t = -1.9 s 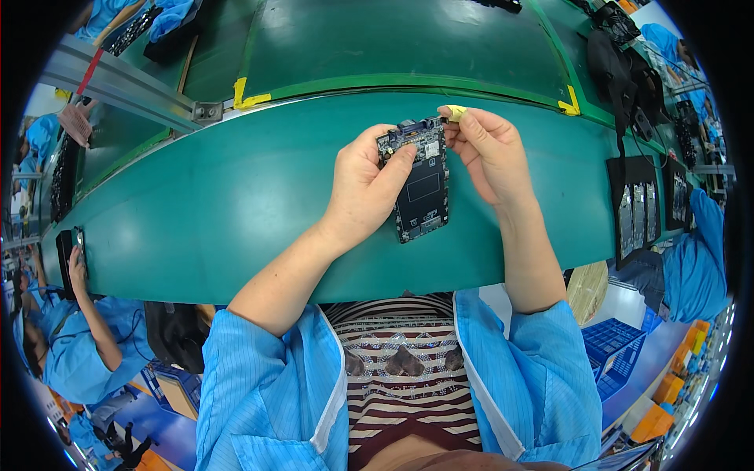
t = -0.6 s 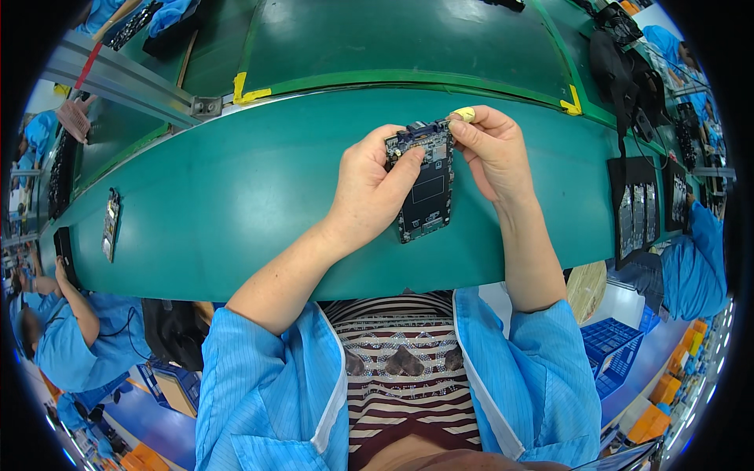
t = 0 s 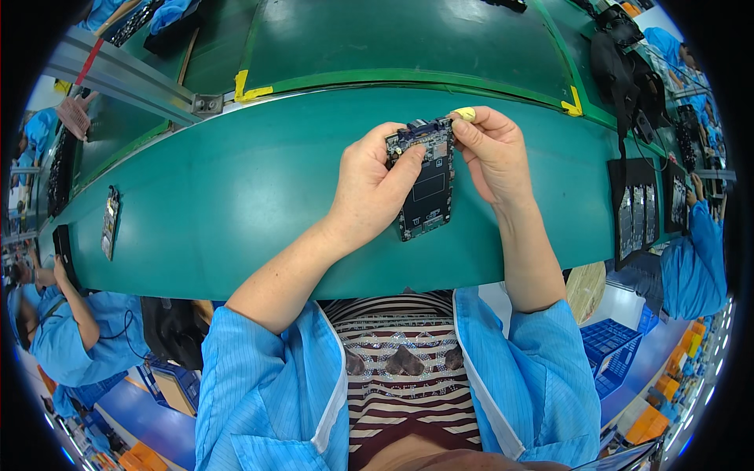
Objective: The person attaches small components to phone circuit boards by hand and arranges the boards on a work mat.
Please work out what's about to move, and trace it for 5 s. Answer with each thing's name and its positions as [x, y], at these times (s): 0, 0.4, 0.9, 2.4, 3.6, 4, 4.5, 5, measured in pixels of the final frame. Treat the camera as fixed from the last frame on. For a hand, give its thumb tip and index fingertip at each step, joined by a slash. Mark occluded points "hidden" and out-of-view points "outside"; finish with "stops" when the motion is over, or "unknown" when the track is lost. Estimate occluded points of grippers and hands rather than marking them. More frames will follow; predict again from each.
phone circuit board: [424, 180] [424, 180] [423, 179] [424, 189] [403, 193] [394, 197] stops
left hand: [419, 149]/[422, 142] [419, 149]/[421, 144] [420, 146]/[420, 144] [420, 147]/[424, 143] [419, 152]/[413, 149] [422, 159]/[406, 159] [417, 156]/[399, 162] [416, 157]/[399, 163]
right hand: [459, 124]/[453, 115] [458, 122]/[453, 114] [456, 120]/[454, 114] [461, 123]/[448, 111] [442, 140]/[438, 132] [437, 154]/[434, 144] stops

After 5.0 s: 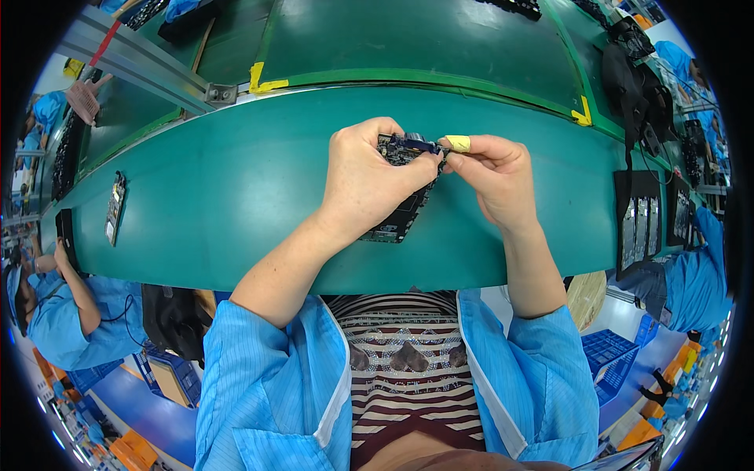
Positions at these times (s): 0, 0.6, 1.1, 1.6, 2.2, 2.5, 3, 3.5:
right hand: [452, 160]/[445, 142] [454, 161]/[451, 143] [454, 158]/[449, 142] [452, 156]/[450, 143] [451, 153]/[446, 140] [450, 151]/[447, 142] [448, 147]/[444, 133] [455, 147]/[449, 127]

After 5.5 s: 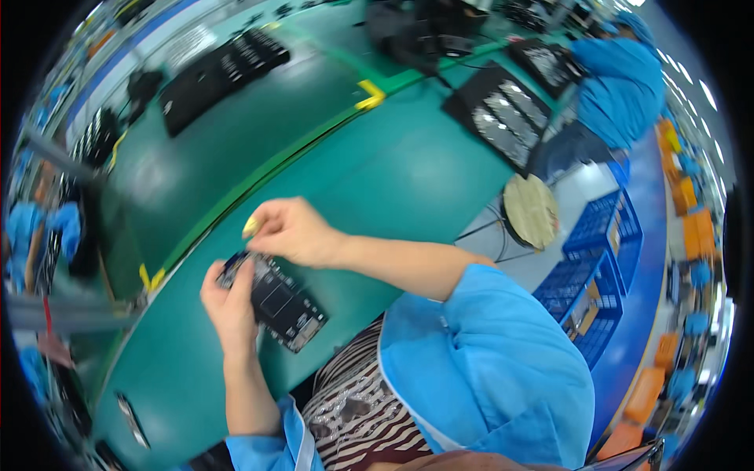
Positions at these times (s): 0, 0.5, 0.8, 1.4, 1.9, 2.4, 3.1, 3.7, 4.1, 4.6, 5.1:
phone circuit board: [276, 300] [288, 273] [284, 273] [287, 270] [286, 268] [288, 269] [289, 267] [240, 274] [219, 291] [284, 258] [399, 183]
phone circuit board: [523, 104] [523, 104] [523, 104] [523, 104] [523, 104] [523, 104] [523, 104] [412, 183] [345, 228] [353, 226] [351, 222]
phone circuit board: [511, 120] [511, 120] [511, 120] [511, 120] [511, 120] [511, 120] [511, 120] [359, 214] [293, 283] [279, 279] [279, 279]
phone circuit board: [500, 138] [500, 138] [500, 138] [500, 138] [500, 138] [500, 138] [500, 138] [340, 275] [263, 328] [250, 314] [250, 314]
black foam work mat: [501, 117] [501, 117] [501, 117] [501, 117] [501, 117] [501, 117] [499, 117] [368, 208] [313, 244] [305, 247] [305, 247]
black bag strap: [431, 73] [431, 73] [431, 73] [431, 73] [437, 74] [390, 65] [388, 87] stops
left hand: [247, 259]/[242, 262] [256, 240]/[253, 239] [255, 240]/[253, 239] [252, 241]/[249, 240] [248, 240]/[245, 239] [250, 240]/[247, 241] [251, 241]/[249, 238] [198, 239]/[203, 236] [180, 250]/[181, 243] [266, 265]/[251, 242] [373, 226]/[310, 188]
right hand: [252, 246]/[249, 235] [272, 205]/[260, 208] [266, 215]/[259, 222] [285, 210]/[287, 189] [447, 106]/[449, 103] [384, 91]/[388, 58] [431, 113]/[447, 102] [265, 232]/[267, 198] [201, 247]/[205, 214] [308, 296]/[299, 216] [390, 205]/[416, 152]

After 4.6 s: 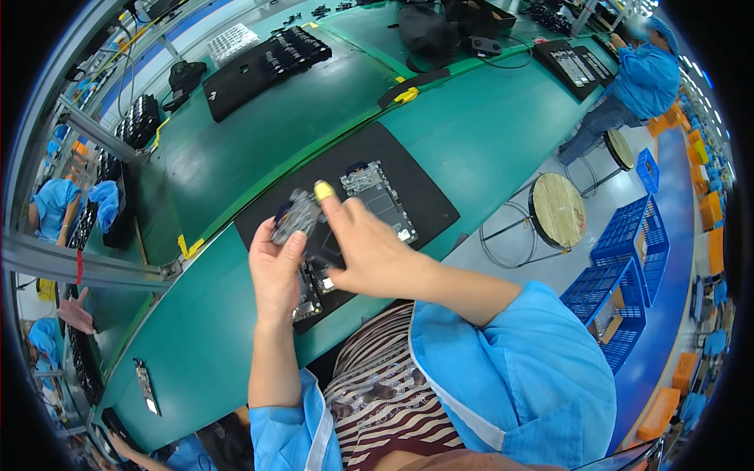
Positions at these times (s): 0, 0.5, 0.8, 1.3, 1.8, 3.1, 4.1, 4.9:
phone circuit board: [316, 230] [421, 171] [415, 178] [413, 181] stops
phone circuit board: [379, 203] [378, 201] [380, 203] [350, 209] [285, 235] [290, 244] [297, 246] [299, 246]
left hand: [299, 235]/[286, 216] [398, 208]/[341, 172] [396, 203]/[335, 160] [377, 217]/[277, 173] [262, 215]/[257, 207] [284, 231]/[272, 214] [296, 235]/[283, 222] [299, 234]/[286, 229]
right hand: [337, 267]/[331, 192] [414, 190]/[437, 142] [407, 193]/[428, 147] [388, 177]/[387, 148] [276, 212]/[265, 193] [309, 177]/[296, 175] [308, 183]/[303, 179] [308, 181]/[300, 182]

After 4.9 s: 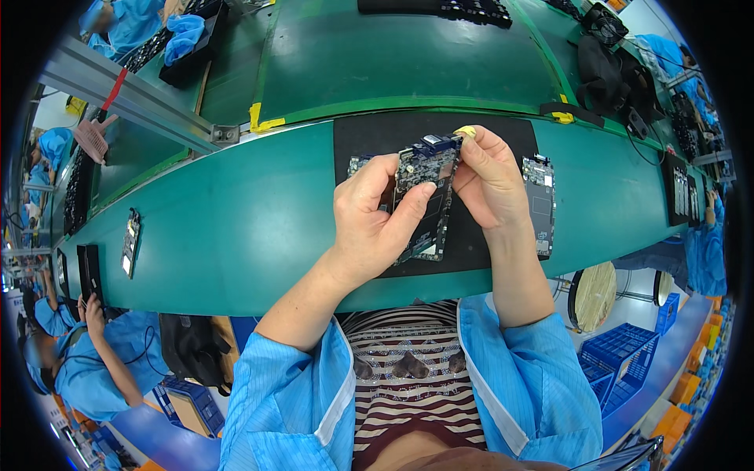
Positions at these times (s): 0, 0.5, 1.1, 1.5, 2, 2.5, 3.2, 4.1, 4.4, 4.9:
phone circuit board: [422, 200] [428, 198] [432, 205] [434, 206] [435, 216] [482, 214] stops
phone circuit board: [429, 235] [429, 235] [429, 235] [429, 235] [429, 235] [429, 235] [429, 235] [414, 194] [425, 205] [436, 210]
left hand: [427, 187]/[416, 172] [425, 188]/[413, 176] [420, 187]/[410, 177] [413, 169]/[411, 151] [424, 175]/[423, 159] [417, 162]/[396, 127] [388, 183]/[371, 140] [434, 182]/[413, 152] [428, 172]/[419, 140] [432, 183]/[432, 162]
right hand: [469, 140]/[458, 135] [464, 137]/[455, 134] [459, 141]/[443, 135] [466, 130]/[450, 127] [457, 139]/[449, 131] [504, 196]/[513, 164] [460, 197]/[465, 166] [460, 183]/[493, 136] [476, 175]/[486, 139] [493, 165]/[485, 162]

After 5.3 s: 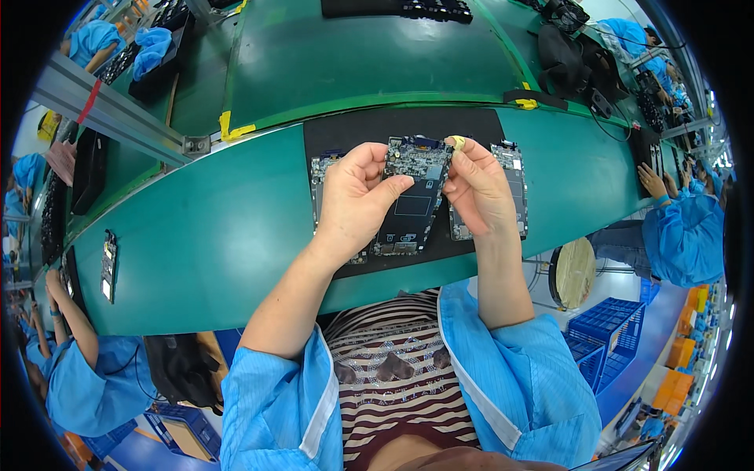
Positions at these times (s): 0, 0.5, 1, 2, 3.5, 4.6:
phone circuit board: [332, 208] [332, 208] [332, 208] [332, 208] [332, 208] [357, 218]
left hand: [409, 179]/[403, 159] [409, 180]/[402, 163] [411, 182]/[404, 165] [416, 191]/[407, 177] [397, 207]/[385, 151] [377, 246]/[311, 176]
right hand: [458, 154]/[452, 145] [458, 151]/[449, 140] [459, 154]/[452, 141] [458, 158]/[453, 146] [447, 172]/[457, 137] [420, 185]/[406, 180]

